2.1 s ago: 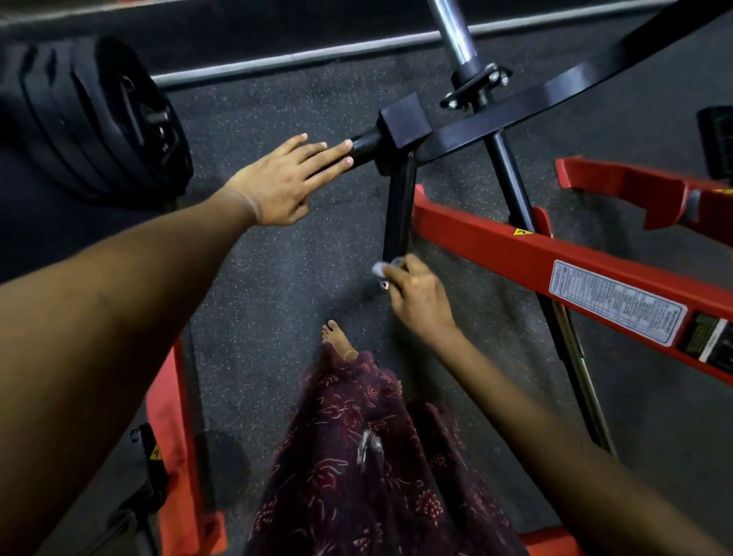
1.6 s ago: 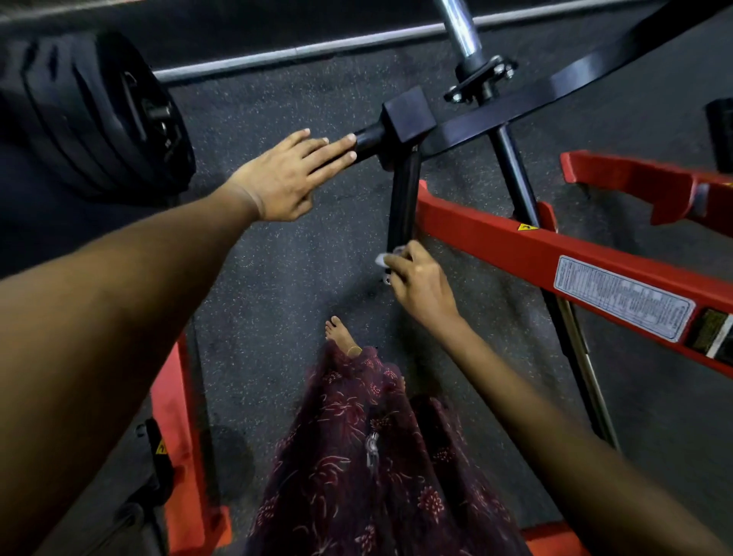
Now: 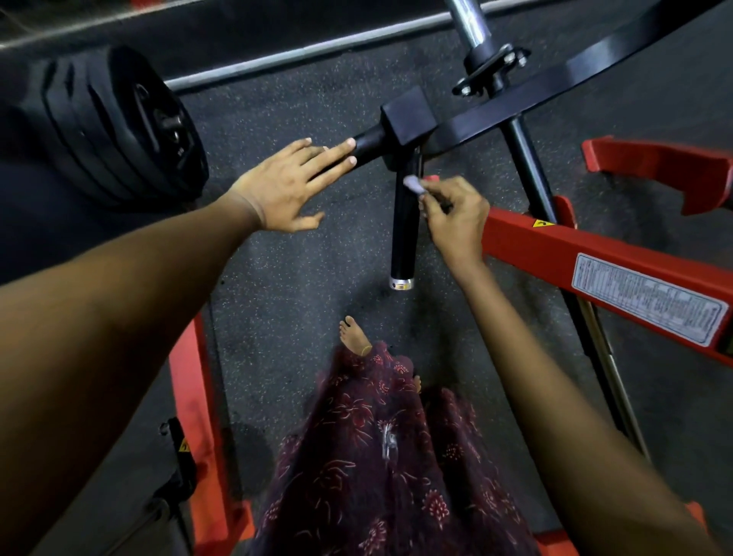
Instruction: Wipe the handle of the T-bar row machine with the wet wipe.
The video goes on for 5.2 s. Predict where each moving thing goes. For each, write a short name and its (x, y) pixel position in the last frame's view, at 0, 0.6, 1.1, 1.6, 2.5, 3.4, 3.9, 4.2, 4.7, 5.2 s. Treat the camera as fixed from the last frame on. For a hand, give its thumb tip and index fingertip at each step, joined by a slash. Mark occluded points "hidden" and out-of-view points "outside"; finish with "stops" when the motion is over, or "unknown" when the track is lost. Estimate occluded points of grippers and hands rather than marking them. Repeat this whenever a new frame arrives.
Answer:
small white wet wipe: (415, 186) (420, 209) (417, 227) (402, 290) (410, 291) (413, 282) (397, 242) (398, 238) (405, 186) (409, 164)
right hand: (428, 203)/(424, 189) (429, 223)/(426, 212) (425, 240)/(424, 224) (400, 299)/(397, 289) (415, 290)/(420, 282) (416, 283)/(417, 273) (410, 254)/(402, 244) (413, 260)/(403, 247) (424, 202)/(407, 187) (424, 187)/(411, 174)

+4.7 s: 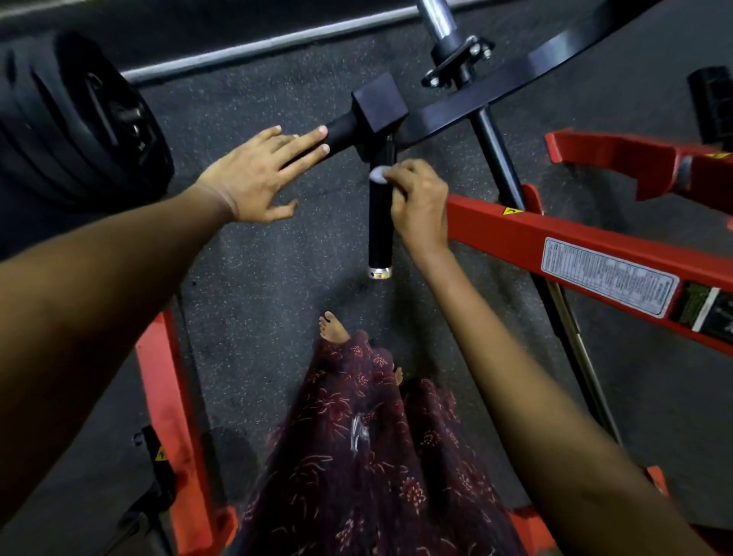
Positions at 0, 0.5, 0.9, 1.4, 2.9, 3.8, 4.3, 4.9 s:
small white wet wipe: (379, 174) (383, 151) (380, 141) (377, 143) (387, 192) (392, 226) (395, 275) (413, 274)
right hand: (398, 189)/(382, 175) (398, 175)/(384, 161) (398, 151)/(385, 141) (395, 149)/(385, 140) (406, 202)/(394, 190) (406, 235)/(399, 218) (397, 275)/(393, 262) (411, 278)/(408, 268)

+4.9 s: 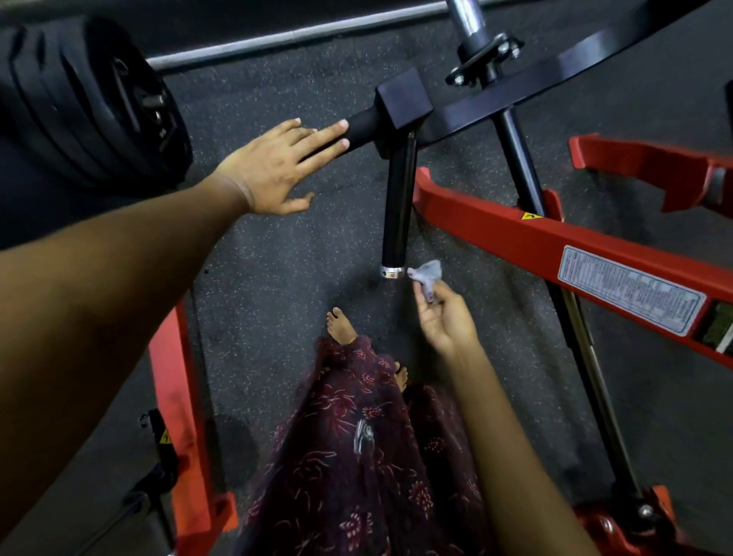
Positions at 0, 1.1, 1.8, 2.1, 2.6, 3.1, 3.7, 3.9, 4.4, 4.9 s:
small white wet wipe: (426, 276) (398, 183) (390, 197) (394, 195) (384, 230) (411, 204) (381, 240) (400, 160) (402, 70) (417, 147)
right hand: (425, 279)/(422, 269) (411, 192)/(402, 183) (406, 221)/(395, 205) (403, 207)/(395, 200) (396, 234)/(392, 223) (366, 205)/(369, 200) (396, 241)/(384, 239) (418, 171)/(407, 161) (417, 87)/(405, 75) (434, 157)/(427, 146)

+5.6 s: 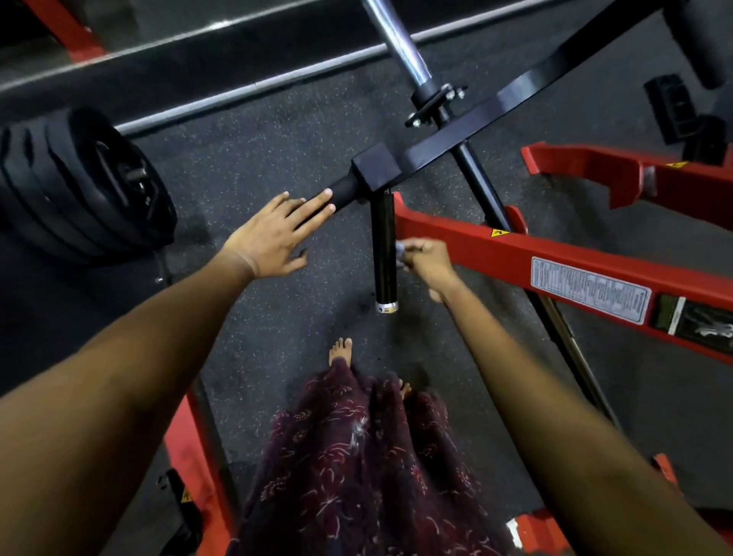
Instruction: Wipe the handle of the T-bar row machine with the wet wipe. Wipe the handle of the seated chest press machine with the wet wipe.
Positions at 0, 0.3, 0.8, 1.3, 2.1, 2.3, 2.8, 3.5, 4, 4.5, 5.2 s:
small white wet wipe: (400, 252) (386, 314) (414, 312) (534, 306) outside outside outside outside outside outside outside
left hand: (307, 250)/(328, 202) (308, 250)/(328, 202) (298, 254)/(321, 207) (453, 276)/(451, 255) outside/(696, 531) outside outside outside outside outside outside
right hand: (395, 260)/(391, 257) (390, 324)/(384, 315) (427, 314)/(421, 305) (538, 291)/(535, 299) outside outside outside outside outside outside outside

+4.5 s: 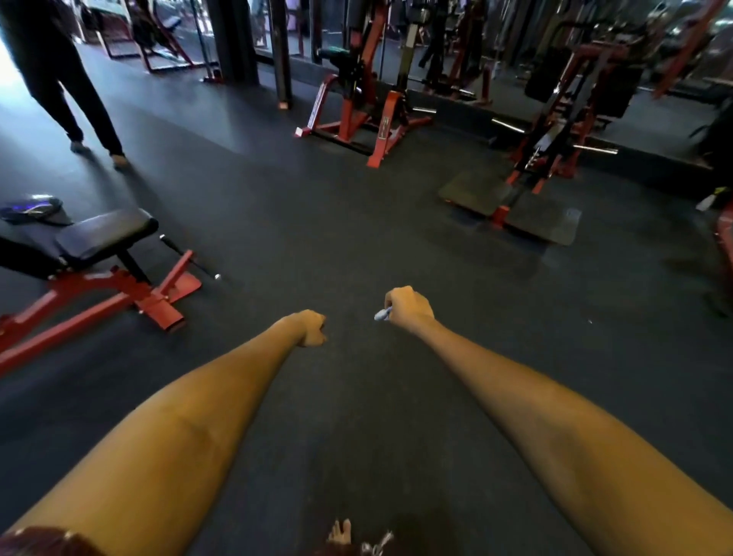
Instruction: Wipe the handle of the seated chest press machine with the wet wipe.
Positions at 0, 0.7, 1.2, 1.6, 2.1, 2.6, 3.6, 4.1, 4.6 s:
small white wet wipe: (383, 314) (378, 167) (351, 122) (344, 101) (335, 77) (314, 62) (285, 44) (280, 39) (289, 31)
left hand: (323, 339)/(316, 328) (348, 182)/(344, 178) (323, 134)/(318, 134) (325, 107)/(321, 108) (317, 81)/(313, 82) (297, 66)/(293, 66) (273, 48)/(270, 48) (267, 40)/(266, 40) (279, 30)/(279, 32)
right hand: (386, 316)/(391, 313) (376, 165)/(383, 166) (350, 122)/(356, 123) (345, 101)/(348, 102) (334, 75)/(336, 76) (313, 61)/(317, 62) (284, 43)/(287, 45) (279, 38)/(281, 39) (288, 30)/(291, 32)

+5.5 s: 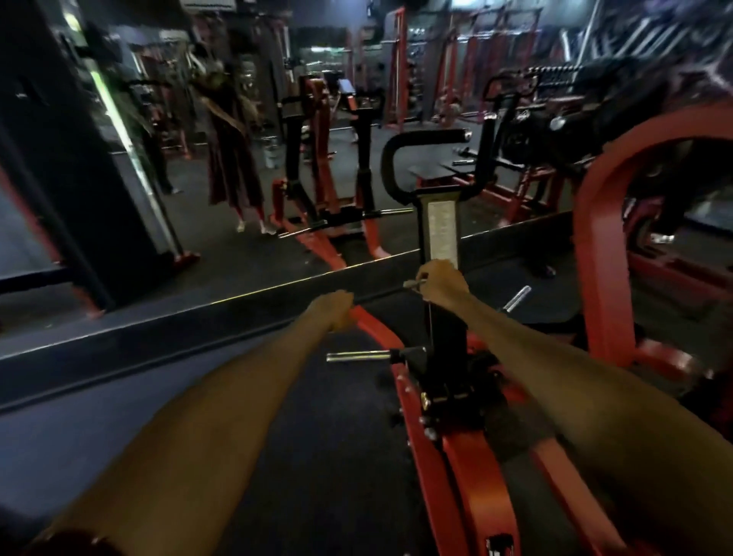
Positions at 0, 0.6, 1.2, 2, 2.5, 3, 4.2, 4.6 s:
small white wet wipe: (412, 284) (430, 172) (451, 129) (449, 128) (449, 132) (455, 137) (440, 136) (458, 135)
left hand: (357, 314)/(351, 298) (399, 185)/(394, 172) (410, 153)/(402, 127) (410, 152)/(402, 128) (411, 151)/(403, 127) (412, 152)/(402, 126) (392, 159)/(391, 133) (394, 159)/(391, 132)
right hand: (413, 284)/(419, 283) (440, 169)/(435, 170) (453, 132)/(450, 129) (453, 131)/(450, 124) (457, 129)/(454, 126) (463, 135)/(457, 132) (448, 131)/(442, 131) (461, 136)/(458, 131)

